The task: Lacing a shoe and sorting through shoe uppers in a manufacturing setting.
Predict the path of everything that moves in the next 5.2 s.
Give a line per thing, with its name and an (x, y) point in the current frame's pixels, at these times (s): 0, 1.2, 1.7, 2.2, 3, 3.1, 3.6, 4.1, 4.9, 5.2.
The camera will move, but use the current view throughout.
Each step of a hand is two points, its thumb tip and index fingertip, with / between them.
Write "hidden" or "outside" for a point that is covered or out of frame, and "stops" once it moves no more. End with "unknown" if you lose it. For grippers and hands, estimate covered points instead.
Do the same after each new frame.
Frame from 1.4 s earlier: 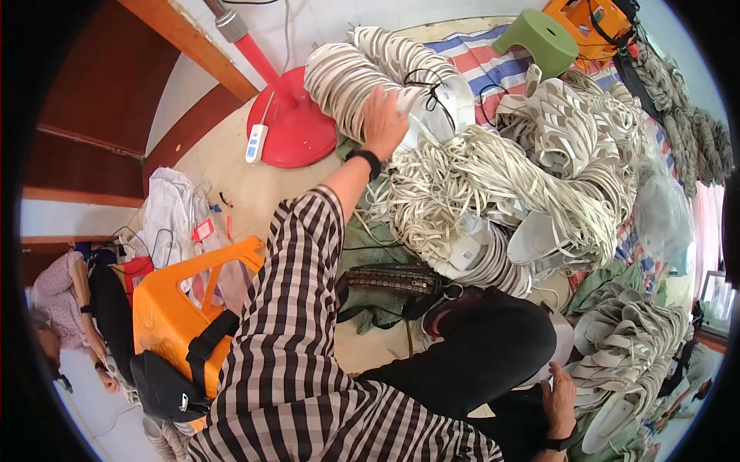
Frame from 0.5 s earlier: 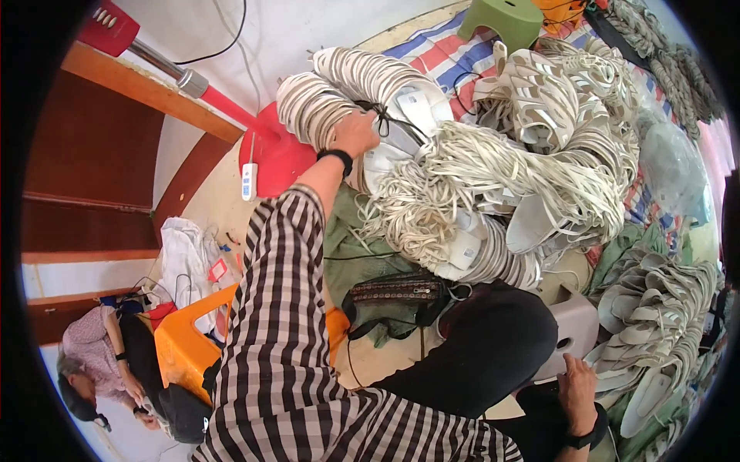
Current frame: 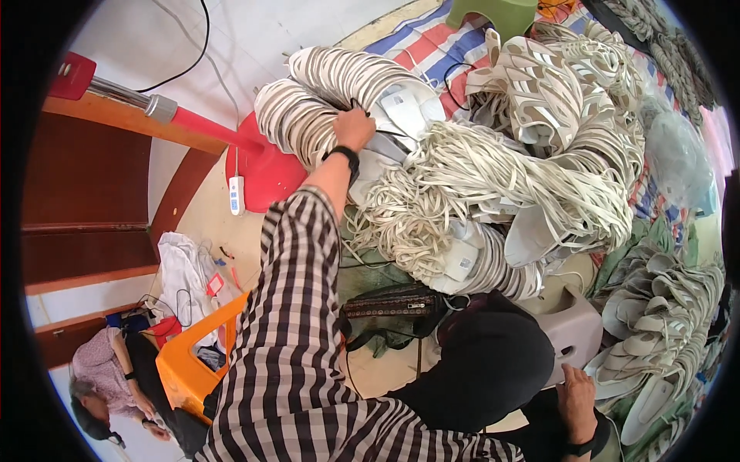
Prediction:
bundle of beige shoe uppers tied with black lace: (345, 106) (297, 177) (307, 165) (347, 159) (386, 127) (425, 127) (402, 188) (400, 137) (607, 440) (575, 445)
loose cream shoelace: hidden hidden hidden (399, 200) (442, 260) (500, 254) outside hidden hidden hidden
left hand: (369, 121)/(361, 121) (274, 220)/(276, 211) (282, 201)/(286, 197) (304, 87)/(297, 94) outside unknown
right hand: (560, 390)/(566, 367) (560, 387)/(564, 366) (561, 389)/(565, 367) (579, 397)/(589, 375) (549, 460)/(587, 428) (563, 451)/(611, 406) outside/(617, 457) (588, 372)/(605, 347) outside/(585, 453) outside/(554, 457)

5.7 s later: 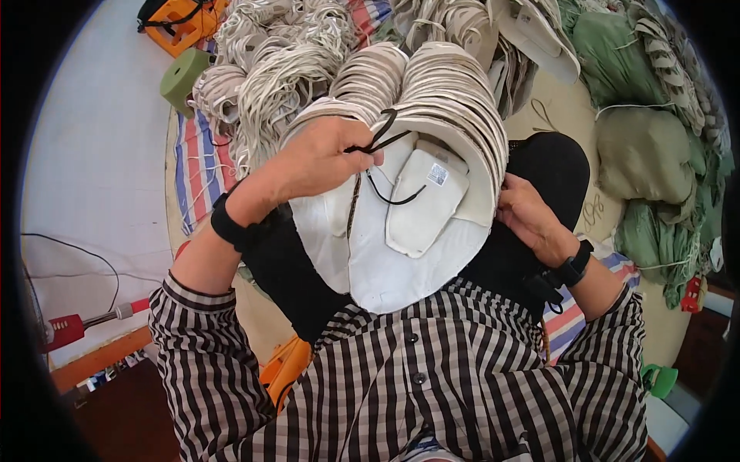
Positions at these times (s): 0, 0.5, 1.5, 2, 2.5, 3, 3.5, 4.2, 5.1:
bundle of beige shoe uppers tied with black lace: (399, 156) (410, 150) (399, 143) (402, 140) (404, 140) (399, 135) (381, 136) (403, 134) (405, 142)
left hand: (368, 164)/(367, 162) (397, 174)/(425, 145) (428, 180)/(431, 189) (424, 179)/(427, 190) (424, 179)/(427, 187) (420, 178)/(427, 186) (352, 198)/(364, 182) (261, 205)/(253, 188) (251, 201)/(242, 185)
right hand: (490, 200)/(475, 177) (482, 241)/(471, 211) (457, 195)/(442, 192) (452, 187)/(434, 192) (453, 188)/(434, 190) (453, 189)/(436, 188) (436, 158)/(428, 132) (366, 156)/(349, 135) (352, 134)/(349, 129)

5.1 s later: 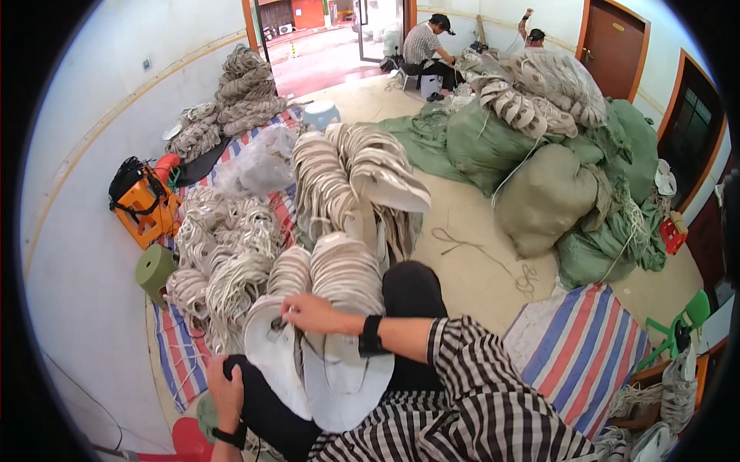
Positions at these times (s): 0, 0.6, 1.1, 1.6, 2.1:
bundle of beige shoe uppers tied with black lace: (321, 312) (306, 295) (298, 293) (277, 289) (292, 279)
left hand: (235, 369)/(226, 358) (254, 363)/(250, 356) (251, 373)/(245, 364) (245, 358)/(242, 359) (256, 363)/(252, 355)
right hand: (286, 316)/(284, 313) (295, 317)/(289, 316) (294, 354)/(281, 348) (245, 341)/(240, 335) (271, 338)/(269, 330)

